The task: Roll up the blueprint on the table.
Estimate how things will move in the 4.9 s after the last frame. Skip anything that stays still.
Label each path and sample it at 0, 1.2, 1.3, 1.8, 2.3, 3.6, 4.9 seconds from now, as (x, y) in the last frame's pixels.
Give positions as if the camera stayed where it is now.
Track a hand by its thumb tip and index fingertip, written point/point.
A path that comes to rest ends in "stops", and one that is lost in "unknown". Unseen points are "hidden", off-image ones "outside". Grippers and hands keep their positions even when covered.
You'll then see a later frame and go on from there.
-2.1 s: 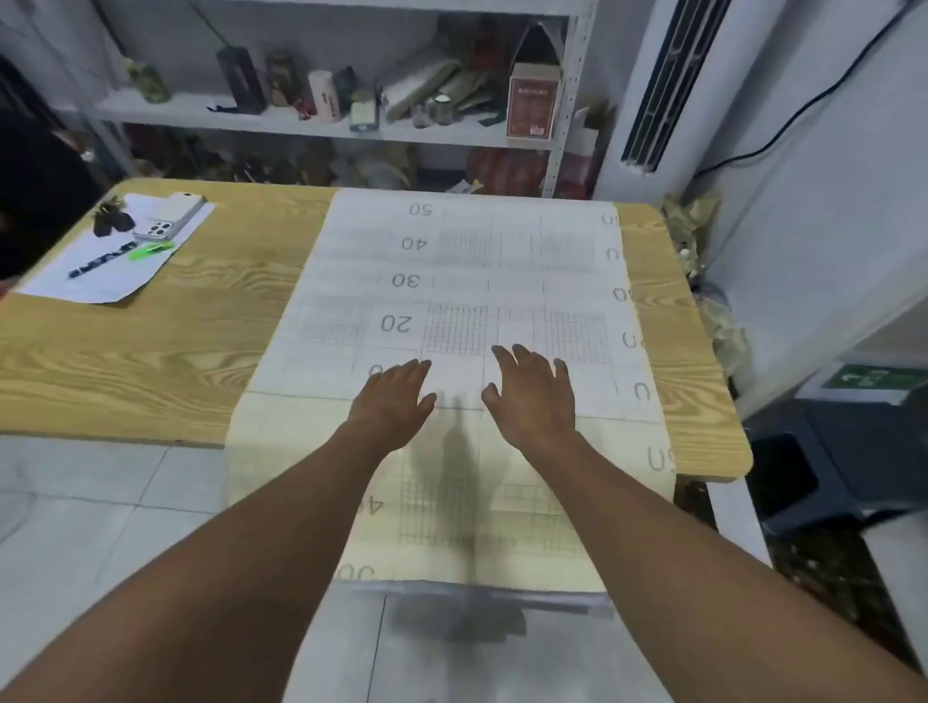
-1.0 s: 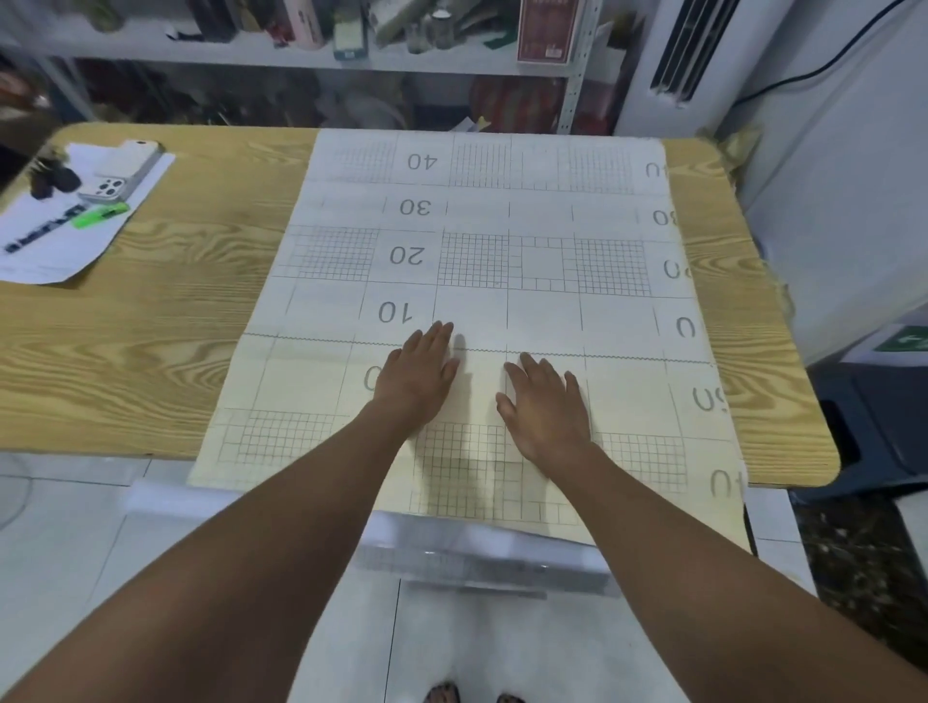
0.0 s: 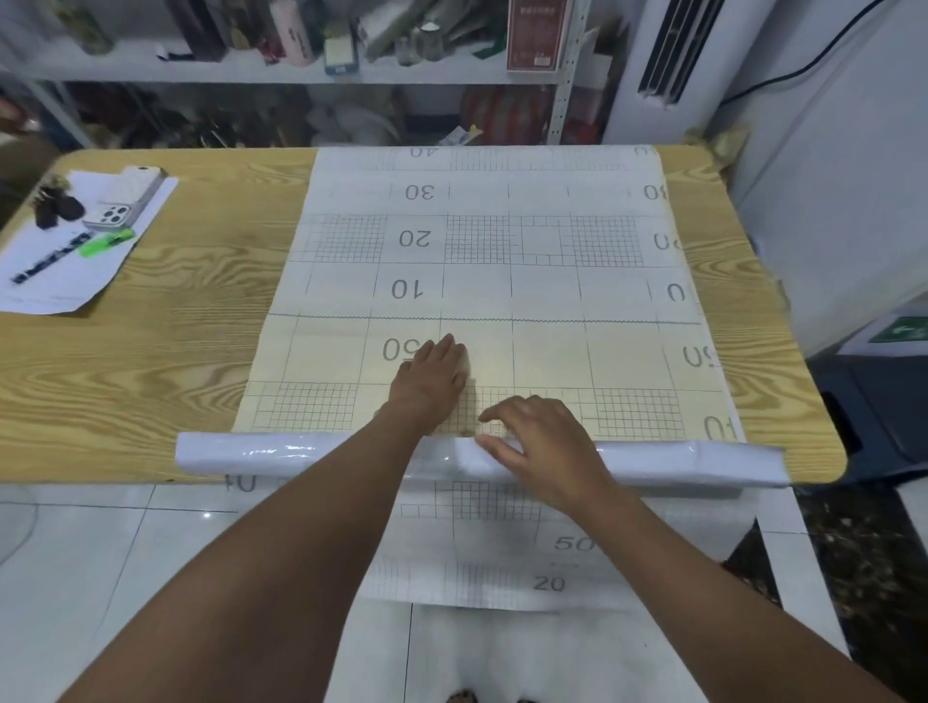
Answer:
left hand: (454, 375)/(458, 342) (440, 460)/(459, 414) (438, 461)/(452, 422) (438, 453)/(442, 446) (446, 460)/(449, 459) (426, 470)/(436, 453) (417, 440)/(430, 426)
right hand: (474, 430)/(480, 421) (499, 428)/(516, 438) (499, 425)/(517, 436) (498, 452)/(504, 427) (512, 459)/(516, 454) (504, 448)/(514, 446) (513, 424)/(519, 424)

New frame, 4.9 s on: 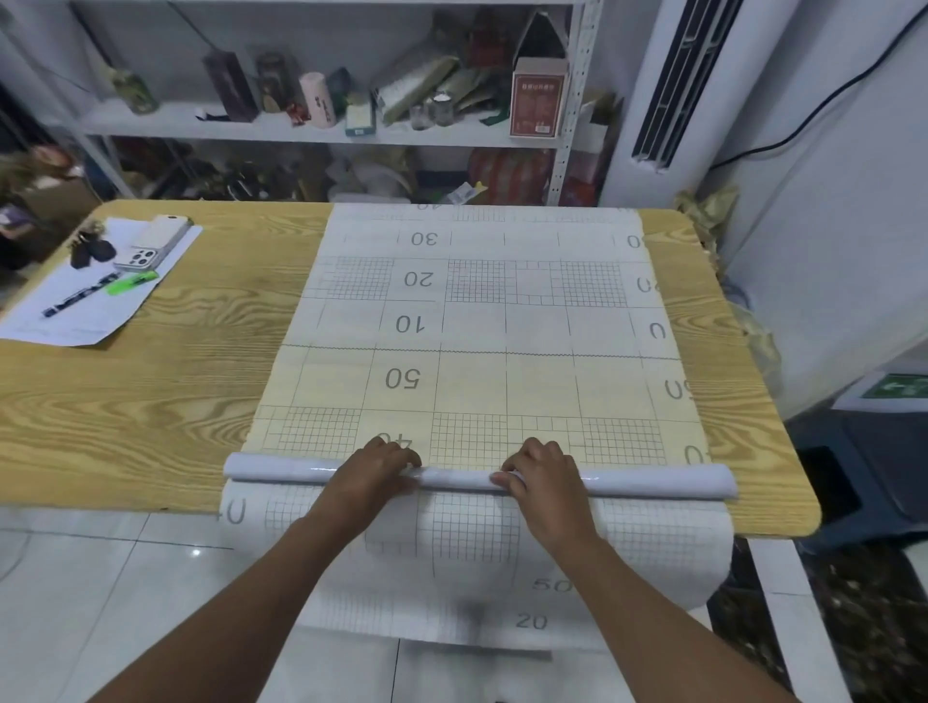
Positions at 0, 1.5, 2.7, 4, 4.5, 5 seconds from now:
left hand: (402, 478)/(415, 465) (396, 466)/(410, 456) (402, 454)/(415, 425) (397, 471)/(409, 445) (395, 452)/(405, 446) (396, 447)/(405, 443)
right hand: (493, 466)/(500, 466) (487, 487)/(498, 455) (486, 475)/(505, 441) (500, 454)/(510, 449) (499, 465)/(513, 448) (501, 470)/(520, 445)

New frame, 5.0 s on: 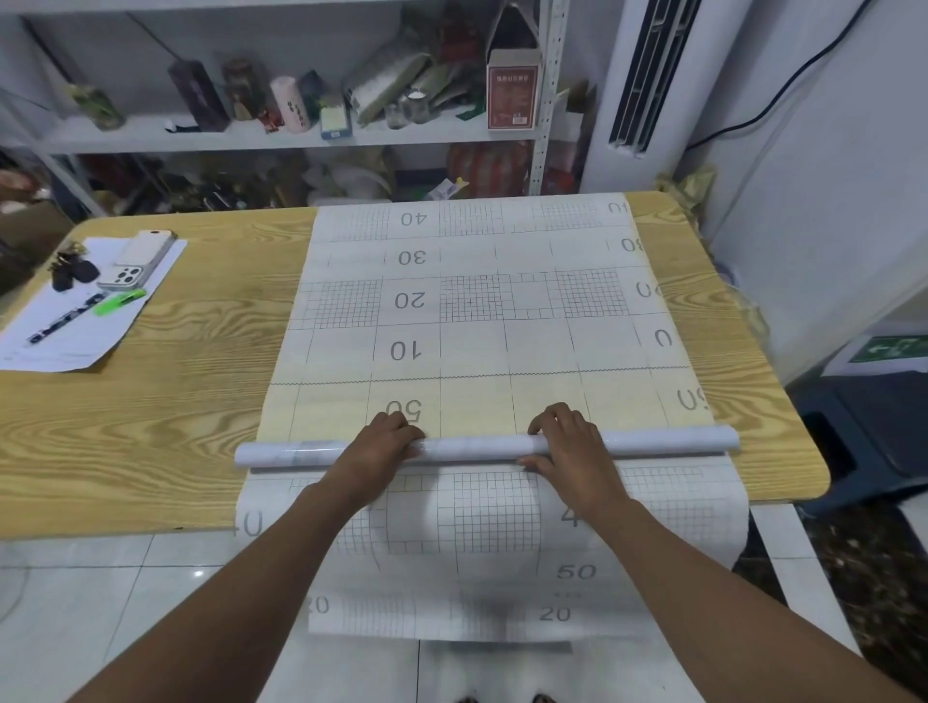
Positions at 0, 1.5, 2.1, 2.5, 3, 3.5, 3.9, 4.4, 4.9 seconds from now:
left hand: (410, 446)/(418, 441) (411, 440)/(418, 417) (413, 447)/(415, 434) (415, 468)/(415, 429) (403, 469)/(407, 440) (395, 446)/(405, 436) (407, 449)/(406, 436) (414, 478)/(415, 431) (415, 470)/(413, 444)

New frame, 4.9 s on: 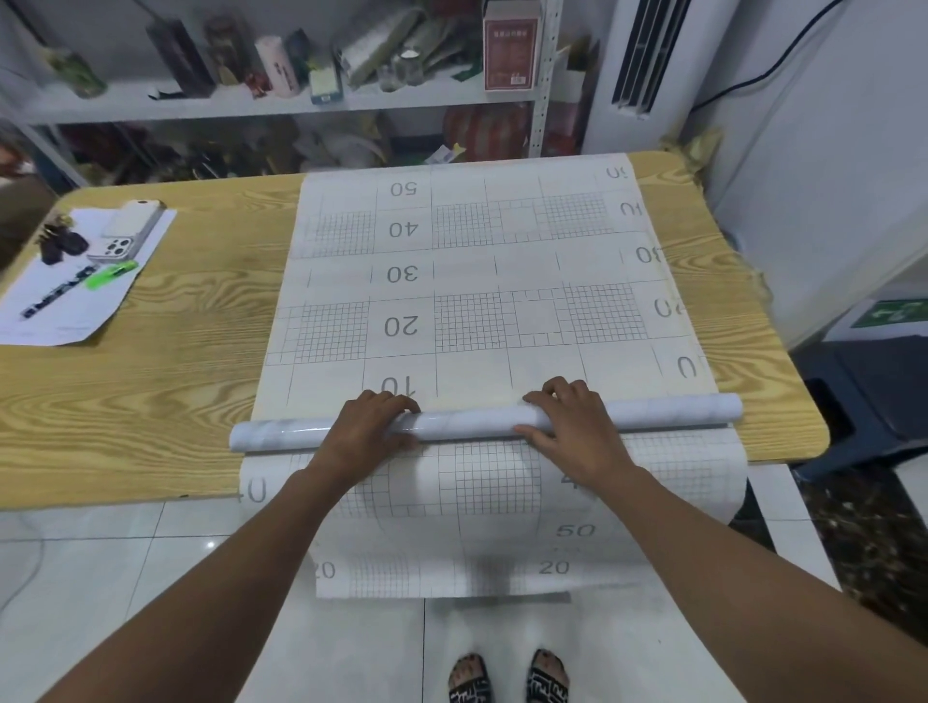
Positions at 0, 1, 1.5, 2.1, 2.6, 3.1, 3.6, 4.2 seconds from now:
left hand: (416, 436)/(413, 411) (418, 418)/(415, 408) (409, 446)/(409, 401) (408, 432)/(403, 399) (408, 424)/(406, 420) (416, 442)/(405, 401) (405, 456)/(406, 413) (399, 439)/(399, 416)
right hand: (515, 421)/(525, 397) (518, 429)/(527, 394) (516, 418)/(530, 403) (503, 436)/(525, 394) (508, 441)/(526, 406) (508, 432)/(520, 395) (509, 424)/(522, 410) (504, 436)/(518, 401)

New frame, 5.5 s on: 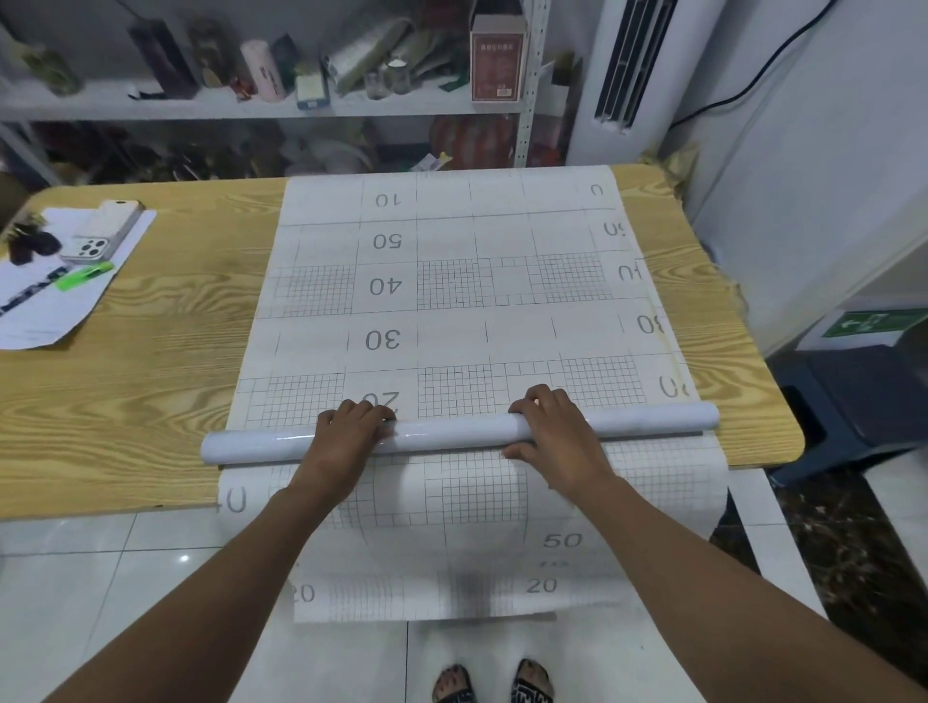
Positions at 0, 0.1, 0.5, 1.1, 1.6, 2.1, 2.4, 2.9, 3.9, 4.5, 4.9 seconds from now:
left hand: (353, 464)/(382, 425) (365, 453)/(384, 425) (400, 460)/(388, 406) (390, 452)/(388, 417) (388, 448)/(387, 413) (393, 427)/(391, 408) (389, 433)/(381, 425) (392, 433)/(385, 402) (384, 476)/(392, 429) (382, 466)/(393, 428) (369, 437)/(391, 408)
right hand: (499, 446)/(510, 408) (500, 444)/(510, 407) (500, 439)/(514, 399) (503, 425)/(512, 404) (506, 423)/(513, 400) (497, 444)/(515, 408) (498, 446)/(517, 411) (502, 435)/(515, 407) (507, 424)/(511, 399) (509, 435)/(524, 414) (504, 450)/(520, 416)

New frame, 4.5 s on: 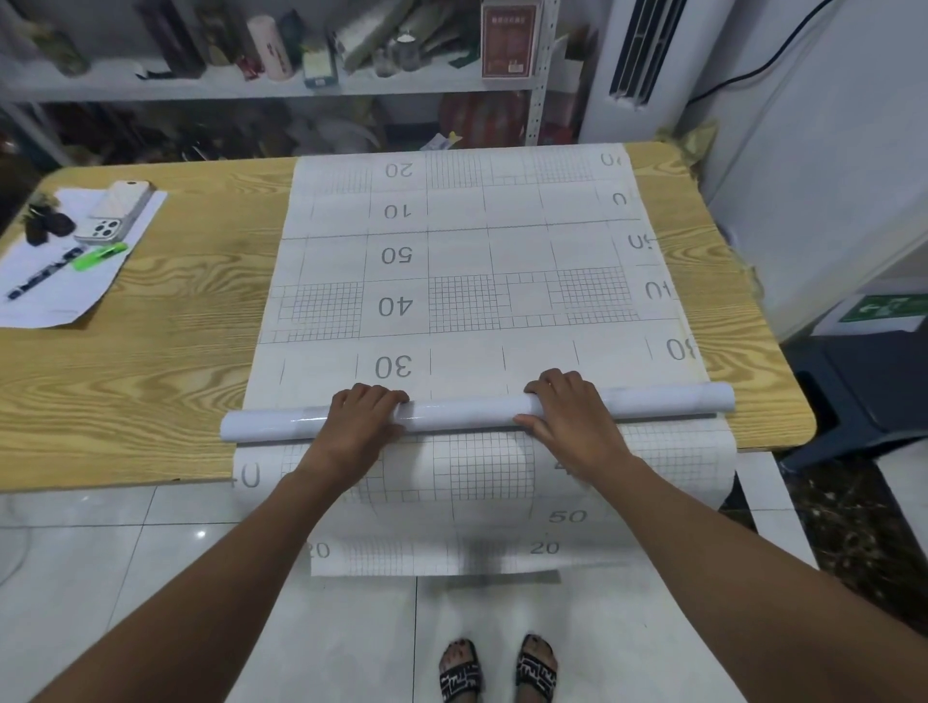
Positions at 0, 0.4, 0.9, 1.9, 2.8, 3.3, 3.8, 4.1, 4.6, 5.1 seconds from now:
left hand: (391, 444)/(401, 407) (379, 415)/(399, 387) (403, 428)/(394, 403) (397, 450)/(399, 408) (405, 427)/(406, 401) (403, 423)/(403, 393) (410, 445)/(407, 404) (401, 452)/(407, 408) (400, 447)/(405, 410) (402, 441)/(399, 413)
right hand: (517, 415)/(532, 395) (511, 429)/(527, 397) (512, 410)/(521, 386) (515, 405)/(525, 397) (511, 422)/(522, 396) (509, 441)/(524, 402) (510, 426)/(522, 396) (509, 423)/(524, 395) (514, 416)/(525, 403) (512, 424)/(523, 402)

